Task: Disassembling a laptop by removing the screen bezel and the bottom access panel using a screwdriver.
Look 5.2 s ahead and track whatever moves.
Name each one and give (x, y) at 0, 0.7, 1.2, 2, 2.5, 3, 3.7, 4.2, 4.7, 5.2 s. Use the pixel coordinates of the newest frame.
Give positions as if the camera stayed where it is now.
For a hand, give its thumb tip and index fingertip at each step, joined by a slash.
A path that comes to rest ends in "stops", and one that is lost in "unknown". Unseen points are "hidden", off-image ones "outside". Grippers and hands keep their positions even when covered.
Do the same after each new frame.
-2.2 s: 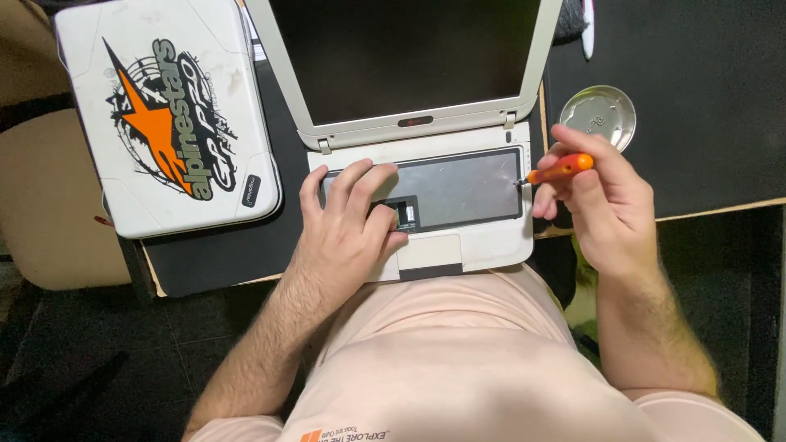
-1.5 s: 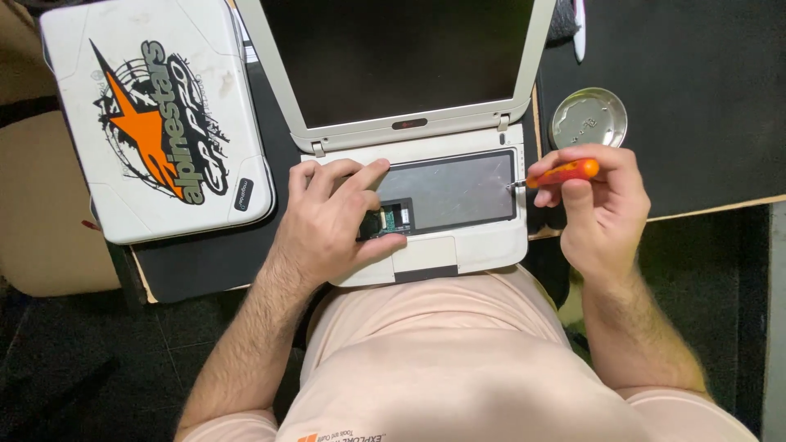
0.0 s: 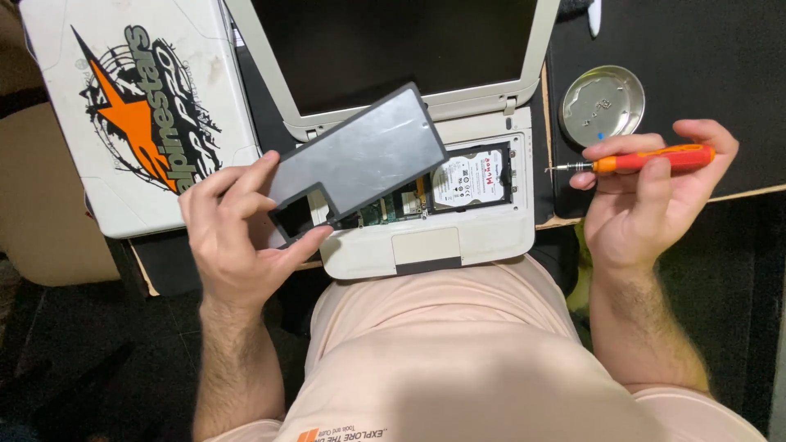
orange and red screwdriver: (636, 161) (615, 162) (606, 168) (609, 164) (616, 166) stops
grey metal cover plate with black border: (346, 167) (295, 167) (264, 162) (181, 122) (176, 133) (176, 133) (176, 133) (176, 133) (188, 124) (153, 137)
left hand: (332, 219)/(268, 202) (283, 231)/(216, 219) (251, 234)/(179, 221) (205, 175)/(157, 177) (499, 183)/(473, 185) (498, 179)/(483, 177) (432, 184)/(424, 199) (200, 172)/(162, 190) (210, 182)/(144, 160) (201, 193)/(126, 171)
right hand: (661, 153)/(679, 135) (603, 161)/(653, 135) (596, 164)/(644, 144) (602, 161)/(646, 138) (609, 163)/(654, 142) (611, 167)/(652, 146) (613, 165)/(655, 144) (620, 167)/(655, 143) (621, 166)/(656, 138) (618, 164)/(654, 136)

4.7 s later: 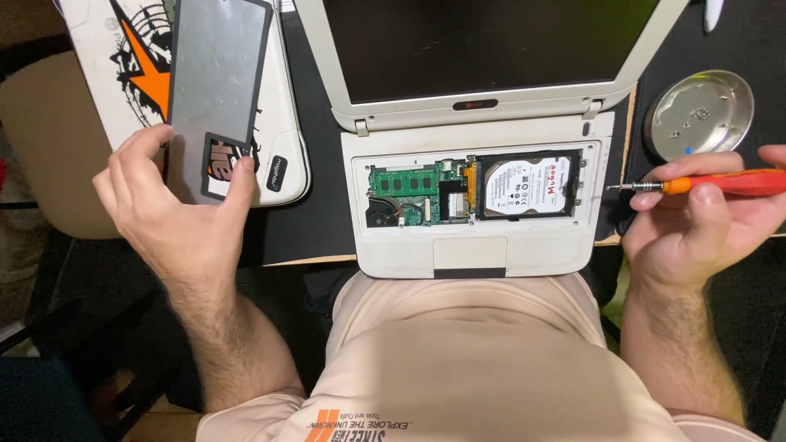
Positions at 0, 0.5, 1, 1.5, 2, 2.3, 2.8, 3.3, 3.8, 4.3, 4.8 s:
orange and red screwdriver: (703, 184) (705, 181) (706, 182) (703, 187) (700, 189) (703, 188) (700, 186) (677, 199) (680, 198) (683, 197) (687, 196)
grey metal cover plate with black border: (216, 93) (178, 106) (419, 181) (473, 187) (472, 188) (473, 185) (464, 186) stops
left hand: (237, 159)/(167, 133) (228, 171)/(148, 146) (404, 234)/(386, 155) (447, 231)/(473, 158) (445, 226)/(480, 167) (465, 233)/(483, 171) (519, 247)/(568, 208) (528, 243)/(559, 206) (527, 246)/(553, 208) (519, 256)/(556, 207) (521, 260)/(565, 209)
right hand: (708, 182)/(757, 152) (705, 179)/(758, 152) (708, 178)/(765, 158) (701, 184)/(757, 163) (699, 186)/(755, 163) (700, 186)/(757, 165) (698, 181)/(755, 165) (669, 192)/(733, 182) (669, 191)/(733, 180) (672, 191)/(736, 177) (678, 191)/(738, 179)

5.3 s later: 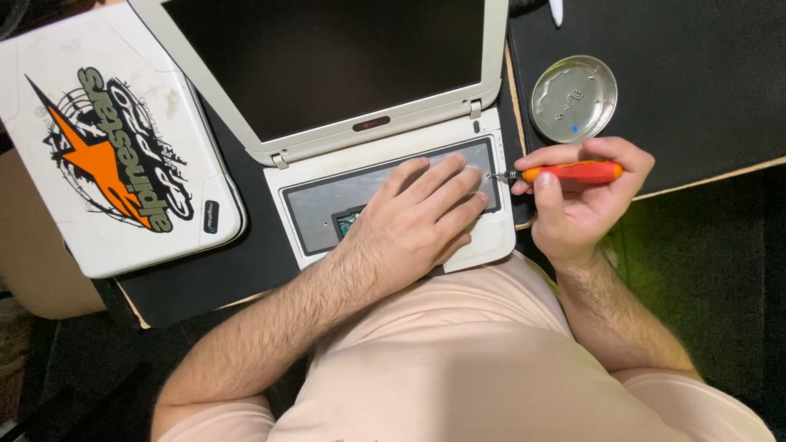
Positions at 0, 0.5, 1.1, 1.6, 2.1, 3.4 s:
left hand: (471, 223)/(481, 198) (482, 208)/(486, 181) (475, 217)/(480, 185) (476, 213)/(475, 190) (476, 211)/(472, 194) (480, 207)/(481, 178)
right hand: (546, 169)/(591, 151) (541, 175)/(583, 160) (543, 171)/(587, 153) (542, 159)/(585, 141) stops

